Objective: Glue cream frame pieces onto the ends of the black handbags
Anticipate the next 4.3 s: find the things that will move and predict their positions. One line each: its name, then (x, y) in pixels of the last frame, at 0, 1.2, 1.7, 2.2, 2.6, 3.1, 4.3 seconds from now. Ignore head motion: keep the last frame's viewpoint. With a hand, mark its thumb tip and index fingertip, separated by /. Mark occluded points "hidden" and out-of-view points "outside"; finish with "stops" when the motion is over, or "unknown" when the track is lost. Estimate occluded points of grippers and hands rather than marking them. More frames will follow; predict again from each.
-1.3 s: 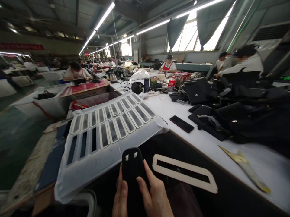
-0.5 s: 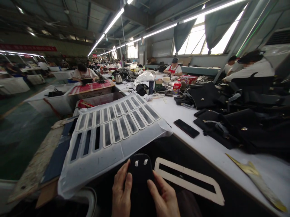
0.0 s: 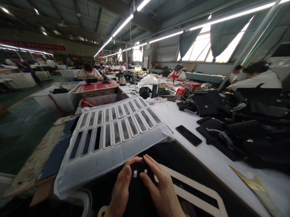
black handbag body: (138, 188) (140, 192) (144, 199) (143, 199) (142, 194) (139, 193) (139, 187)
left hand: (128, 166)/(138, 162) (123, 164)/(138, 173) (141, 170)/(142, 178) (122, 163)/(138, 170) (128, 166)/(134, 163) (133, 162)/(135, 161) (133, 163)/(135, 157)
right hand: (145, 174)/(144, 159) (147, 192)/(142, 193) unknown

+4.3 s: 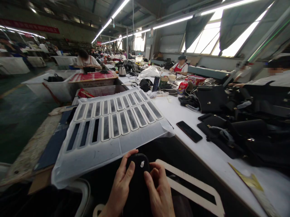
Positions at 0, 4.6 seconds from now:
black handbag body: (138, 186) (129, 190)
left hand: (132, 161)/(135, 153) (111, 176)/(130, 165)
right hand: (147, 172)/(148, 169) (139, 180)/(139, 160)

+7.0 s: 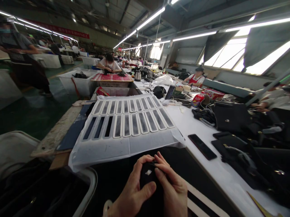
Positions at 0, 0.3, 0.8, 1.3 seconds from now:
left hand: (153, 183)/(152, 161) (149, 176)/(150, 162) (144, 168)/(145, 162) (146, 165)/(145, 162)
right hand: (157, 170)/(155, 167) (155, 170)/(154, 167) (161, 171)/(158, 167) (159, 167)/(158, 172)

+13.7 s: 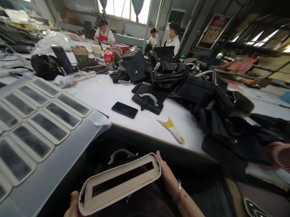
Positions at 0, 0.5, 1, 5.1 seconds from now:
black handbag body: (125, 196) (128, 199) (123, 204) hidden
cream slotted frame piece: (121, 181) (123, 181) (125, 179) outside
right hand: (155, 152)/(151, 167) (153, 159)/(160, 174) (150, 164)/(158, 175) unknown

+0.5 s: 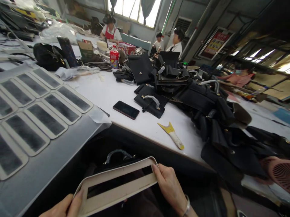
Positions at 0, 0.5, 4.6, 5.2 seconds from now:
black handbag body: (125, 204) (120, 209) hidden (87, 215)
cream slotted frame piece: (119, 184) (122, 182) outside outside
cream-edged dark end panel: hidden hidden outside (133, 160)
right hand: (153, 163)/(159, 179) (150, 168)/(156, 180) unknown

